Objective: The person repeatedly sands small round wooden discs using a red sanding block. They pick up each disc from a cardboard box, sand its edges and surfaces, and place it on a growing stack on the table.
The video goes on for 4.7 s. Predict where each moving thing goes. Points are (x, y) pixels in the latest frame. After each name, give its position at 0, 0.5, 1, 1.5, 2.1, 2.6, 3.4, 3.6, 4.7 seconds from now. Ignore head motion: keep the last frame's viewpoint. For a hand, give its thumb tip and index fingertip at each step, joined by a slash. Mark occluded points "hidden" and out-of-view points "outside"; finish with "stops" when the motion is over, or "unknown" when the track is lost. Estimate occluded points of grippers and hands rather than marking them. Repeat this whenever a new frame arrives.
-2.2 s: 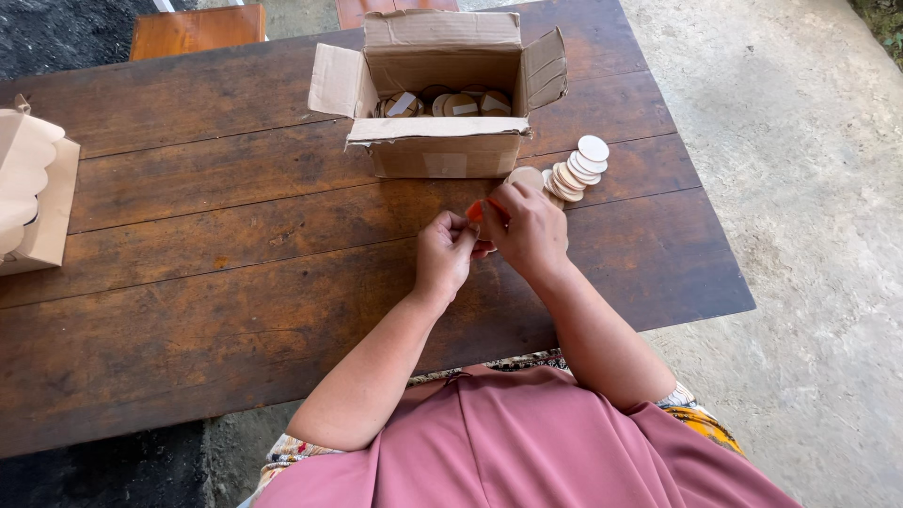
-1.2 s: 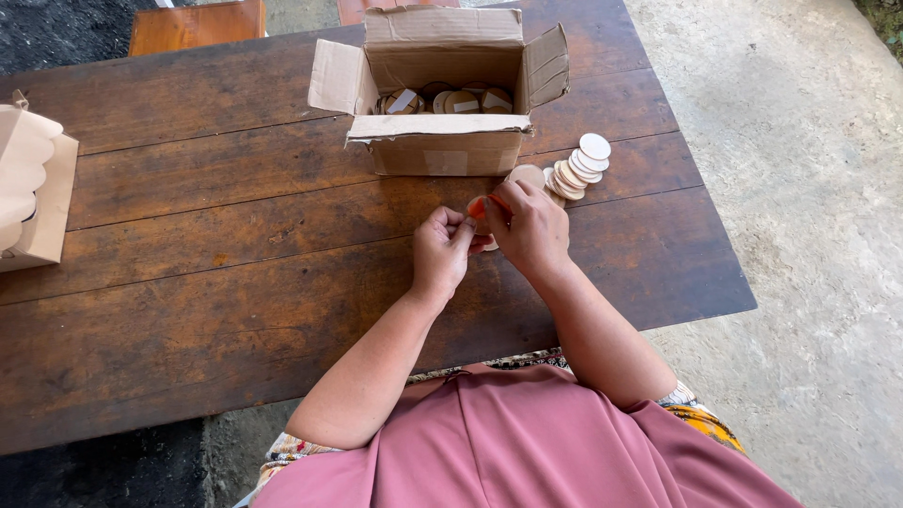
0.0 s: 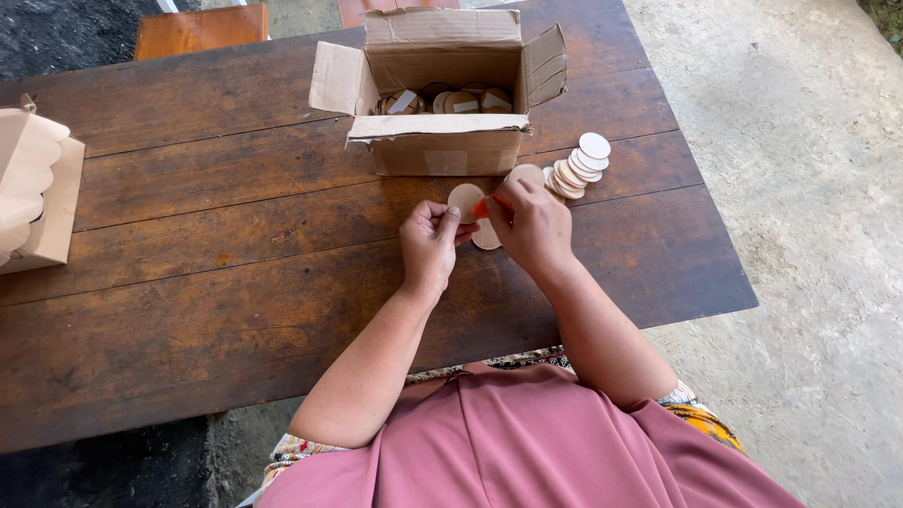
red sanding block: (483, 207) (487, 201) (476, 211) (476, 213) (485, 200) (494, 192) (497, 190) (480, 204) (496, 192)
round wooden disc: (466, 203) (468, 204) (470, 203) (472, 206) (477, 210) (481, 212) (484, 212) (479, 211) (475, 208)
left hand: (455, 207)/(455, 210) (458, 207)/(458, 210) (461, 209)/(461, 212) (463, 210)/(462, 213) (469, 213)/(468, 215) (473, 215)/(473, 219) (475, 217)/(475, 220) (473, 214)/(473, 218) (465, 213)/(465, 215)
right hand: (490, 202)/(501, 203) (494, 194)/(505, 195) (486, 207)/(494, 208) (485, 205)/(498, 209) (494, 198)/(504, 199) (504, 186)/(515, 191) (504, 185)/(516, 192) (490, 198)/(501, 201) (505, 187)/(517, 191)

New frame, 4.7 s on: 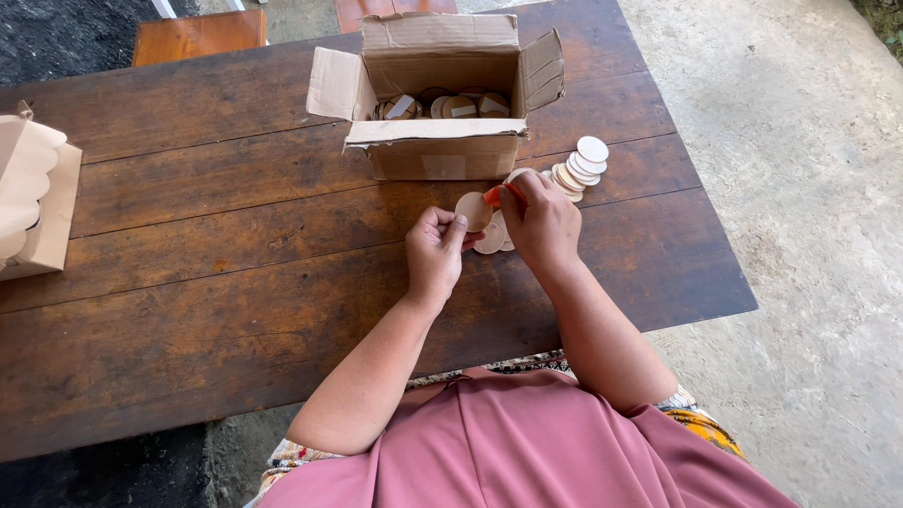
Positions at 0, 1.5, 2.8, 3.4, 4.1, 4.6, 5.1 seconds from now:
red sanding block: (494, 196) (477, 208) (492, 195) (495, 194) (493, 195) (475, 208) (475, 213)
left hand: (463, 217)/(462, 219) (456, 212)/(454, 215) (463, 215)/(462, 219) (467, 217)/(467, 221) (476, 221)/(476, 225) (480, 224)/(480, 226) (463, 215)/(465, 218)
right hand: (503, 191)/(514, 195) (485, 202)/(499, 205) (499, 190)/(511, 198) (504, 189)/(516, 194) (500, 190)/(512, 195) (485, 203)/(494, 202) (485, 208)/(496, 209)

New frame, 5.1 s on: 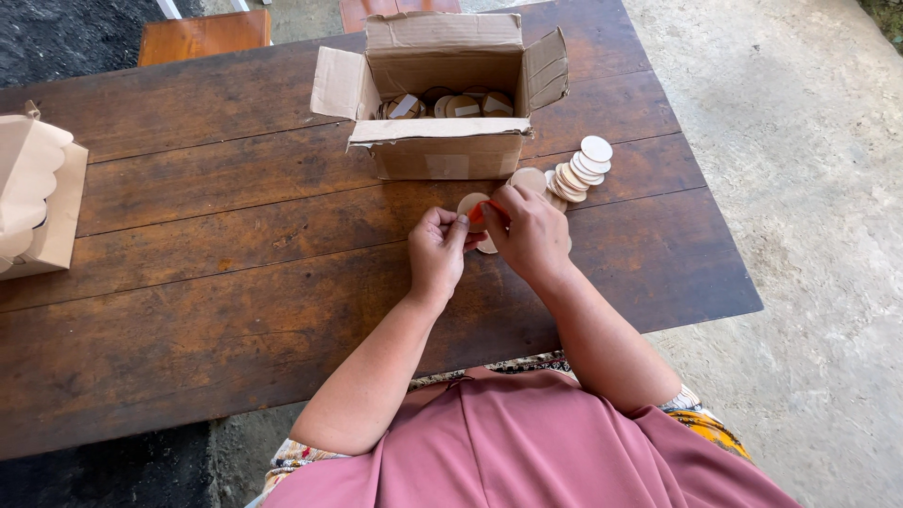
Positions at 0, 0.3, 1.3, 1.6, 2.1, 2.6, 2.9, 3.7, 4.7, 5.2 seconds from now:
red sanding block: (477, 213) (497, 195) (476, 212) (493, 197) (501, 193) (498, 196) (492, 204) (486, 208) (487, 204) (488, 197)
round wooden disc: (474, 212) (475, 212) (463, 203) (476, 211) (488, 231) stops
left hand: (465, 215)/(467, 218) (465, 217)/(465, 219) (454, 209)/(452, 212) (465, 216)/(463, 218) (478, 226)/(478, 228) (469, 223)/(472, 218) (476, 123)/(470, 140) (415, 120)/(415, 116) (445, 202)/(438, 177) (437, 196)/(439, 198)
right hand: (487, 208)/(498, 209) (503, 191)/(515, 196) (484, 208)/(496, 208) (500, 193)/(512, 195) (509, 188)/(522, 193) (506, 193)/(519, 195) (499, 199)/(513, 198) (496, 204)/(508, 204) (495, 200)/(507, 199) (498, 191)/(507, 192)

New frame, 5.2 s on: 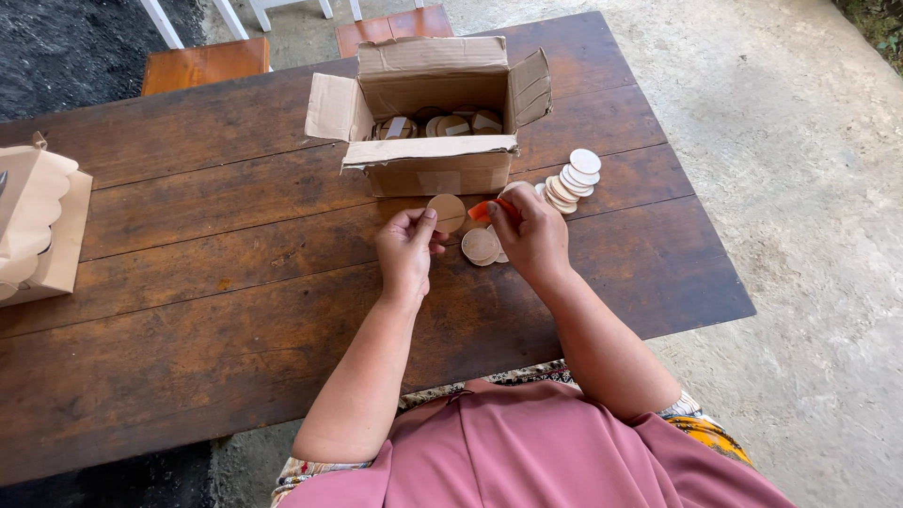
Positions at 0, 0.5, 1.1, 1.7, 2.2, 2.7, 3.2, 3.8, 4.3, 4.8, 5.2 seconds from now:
red sanding block: (480, 212) (473, 222) (468, 227) (466, 232) (470, 225) (488, 206) (490, 204) (486, 206) (487, 205) (485, 208) (464, 233)
round wooden disc: (446, 213) (463, 216) (462, 214) (462, 215) (465, 218) (473, 223) (477, 226) (480, 229) (477, 228) (475, 224) (463, 216)
left hand: (431, 212)/(433, 213) (453, 218)/(457, 222) (452, 220)/(452, 222) (451, 220)/(453, 223) (456, 222)/(458, 226) (466, 224)/(470, 228) (468, 225)/(470, 229) (474, 229)/(476, 234) (472, 227)/(474, 231) (467, 225)/(471, 228) (449, 219)/(454, 224)
right hand: (489, 205)/(498, 206) (479, 217)/(489, 218) (478, 219)/(488, 218) (474, 226)/(485, 226) (479, 217)/(488, 219) (495, 202)/(506, 205) (497, 199)/(510, 203) (494, 203)/(505, 207) (494, 202)/(507, 206) (492, 204)/(503, 205) (473, 228)/(482, 226)

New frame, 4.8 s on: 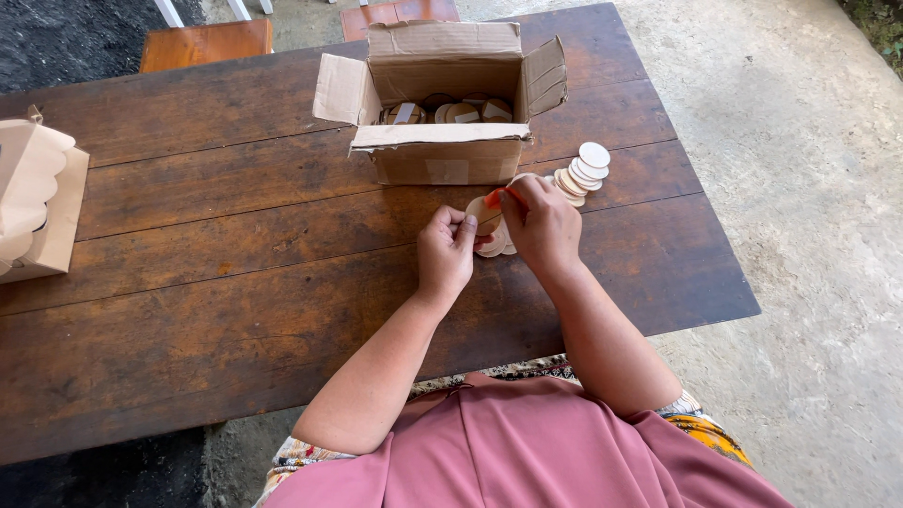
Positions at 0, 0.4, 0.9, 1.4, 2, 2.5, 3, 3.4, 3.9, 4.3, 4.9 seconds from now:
red sanding block: (494, 199) (472, 224) (484, 212) (496, 200) (496, 198) (480, 217) (481, 212) (494, 198) (495, 197) (485, 204) (491, 198)
left hand: (475, 216)/(478, 219) (456, 210)/(461, 215) (458, 210)/(461, 214) (465, 213)/(468, 218) (471, 215)/(474, 220) (467, 213)/(470, 217) (468, 213)/(471, 218) stops
right hand: (501, 196)/(513, 196) (481, 220)/(490, 217) (492, 206)/(501, 206) (502, 196)/(513, 198) (503, 196)/(515, 199) (488, 209)/(497, 212) (488, 206)/(498, 210) (502, 195)/(514, 200) (502, 195)/(514, 199) (492, 198)/(503, 202) (499, 196)/(511, 201)

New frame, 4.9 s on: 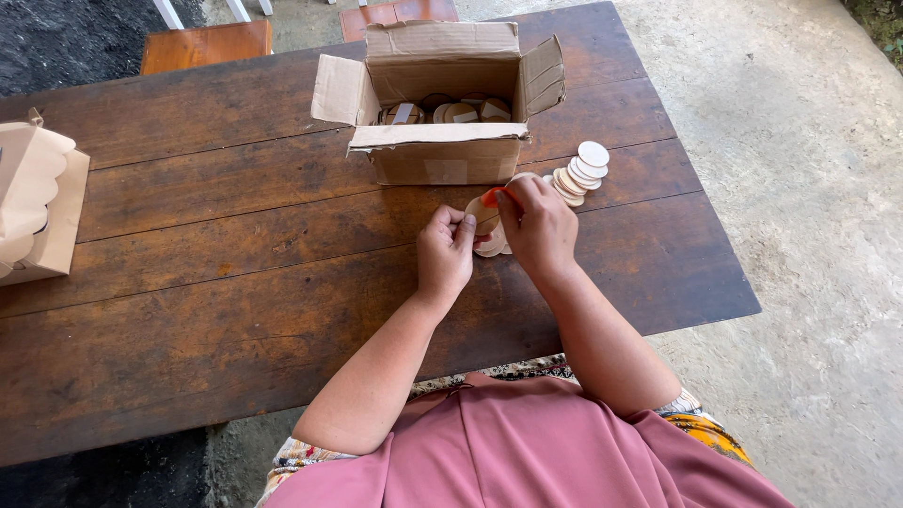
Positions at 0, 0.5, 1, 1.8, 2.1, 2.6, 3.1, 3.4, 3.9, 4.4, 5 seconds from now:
red sanding block: (490, 198) (481, 208) (471, 223) (483, 211) (487, 206) (494, 198) (493, 199) (473, 220) (489, 201) (490, 199) (495, 195)
round wooden disc: (483, 216) (475, 211) (469, 207) (469, 206) (471, 208) (473, 209) (472, 209) (467, 206) (477, 214) stops
left hand: (472, 216)/(476, 221) (466, 212)/(470, 218) (458, 209)/(461, 213) (456, 208)/(461, 214) (459, 209)/(464, 215) (461, 212)/(465, 217) (459, 211)/(463, 216) (455, 209)/(459, 213) (469, 214)/(473, 219) stops
right hand: (497, 195)/(509, 200) (488, 201)/(497, 202) (478, 217)/(488, 219) (489, 203)/(499, 206) (492, 201)/(504, 203) (503, 193)/(514, 198) (497, 195)/(509, 198) (482, 214)/(494, 215) (494, 200)/(504, 202) (497, 198)/(506, 200) (503, 191)/(513, 199)

